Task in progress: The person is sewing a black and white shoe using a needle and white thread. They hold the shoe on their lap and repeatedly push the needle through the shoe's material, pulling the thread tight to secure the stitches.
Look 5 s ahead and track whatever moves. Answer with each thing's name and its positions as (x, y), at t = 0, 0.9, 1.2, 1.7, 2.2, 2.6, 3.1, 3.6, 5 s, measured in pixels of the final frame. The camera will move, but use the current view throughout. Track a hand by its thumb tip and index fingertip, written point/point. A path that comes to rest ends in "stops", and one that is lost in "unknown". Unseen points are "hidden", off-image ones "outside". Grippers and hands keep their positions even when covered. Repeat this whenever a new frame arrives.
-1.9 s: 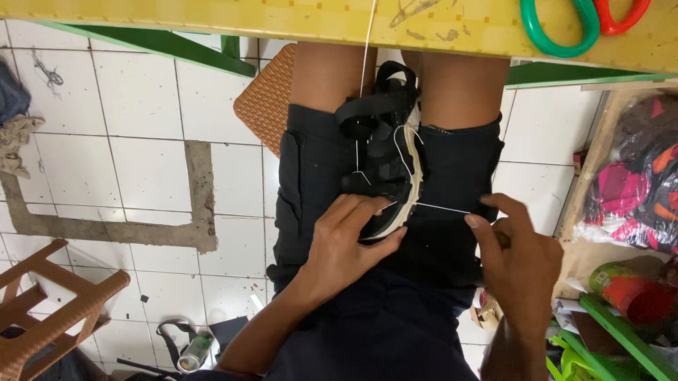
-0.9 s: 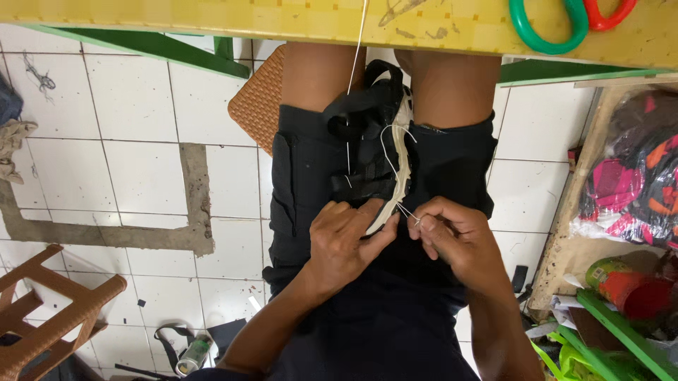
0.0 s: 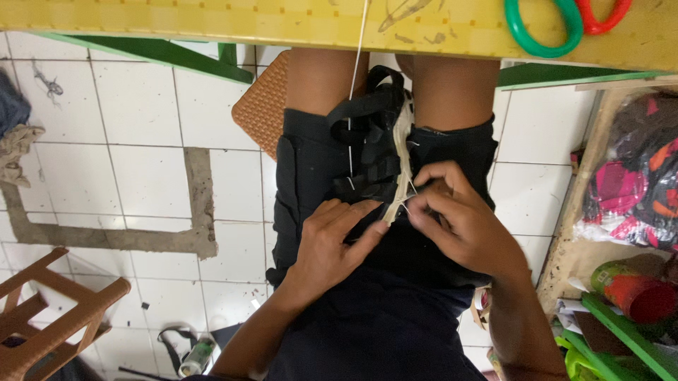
sewing awl needle: hidden hidden hidden hidden hidden hidden (403, 214) (400, 209) (400, 200)
left hand: (386, 224)/(380, 203) (288, 236)/(289, 250) (359, 218)/(368, 217) (366, 213)/(359, 229) (360, 213)/(371, 200) (379, 228)/(376, 208) (384, 227)/(378, 209) (383, 226)/(379, 210) (388, 223)/(386, 206)
right hand: (418, 209)/(416, 213) (368, 229)/(401, 248) (374, 226)/(403, 196) (372, 226)/(392, 226) (373, 223)/(398, 220) (488, 182)/(489, 176) (414, 226)/(399, 207) (415, 222)/(399, 204) (410, 205)/(393, 176)

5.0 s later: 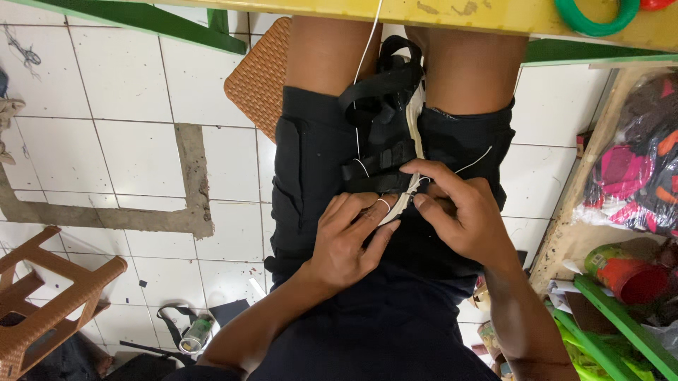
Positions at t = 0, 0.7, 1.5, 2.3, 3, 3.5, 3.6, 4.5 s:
black and white sandal: (390, 132) (391, 131) (393, 134) (389, 137) (396, 137) (399, 146) stops
sewing awl needle: (410, 195) (415, 196) (420, 198) (415, 191) hidden hidden hidden (424, 211)
left hand: (397, 220)/(397, 203) (396, 196)/(402, 191) (411, 222)/(413, 226) (390, 188)/(392, 188) (412, 216)/(396, 208) (409, 224)/(404, 202) (405, 226)/(404, 204) (411, 223)/(397, 207)
right hand: (421, 200)/(403, 169) (441, 184)/(444, 152) (432, 206)/(438, 206) (417, 193)/(427, 205) (420, 195)/(453, 207) (495, 195)/(492, 188) (491, 200)/(479, 196) (428, 239)/(427, 219)

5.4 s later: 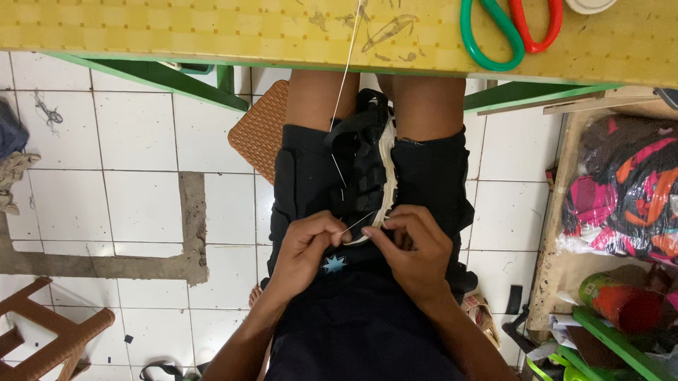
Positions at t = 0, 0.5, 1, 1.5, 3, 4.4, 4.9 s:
left hand: (337, 225)/(343, 249) (313, 231)/(310, 252) (384, 232)/(383, 218) (384, 233)/(382, 218) (387, 226)/(387, 210) (377, 221)/(383, 222) (380, 221)/(379, 225)
right hand: (367, 224)/(386, 226) (368, 227)/(386, 239) (412, 206)/(407, 205) (406, 205)/(398, 202) (400, 202)/(398, 191) (413, 218)/(407, 215) (378, 234)/(423, 243)

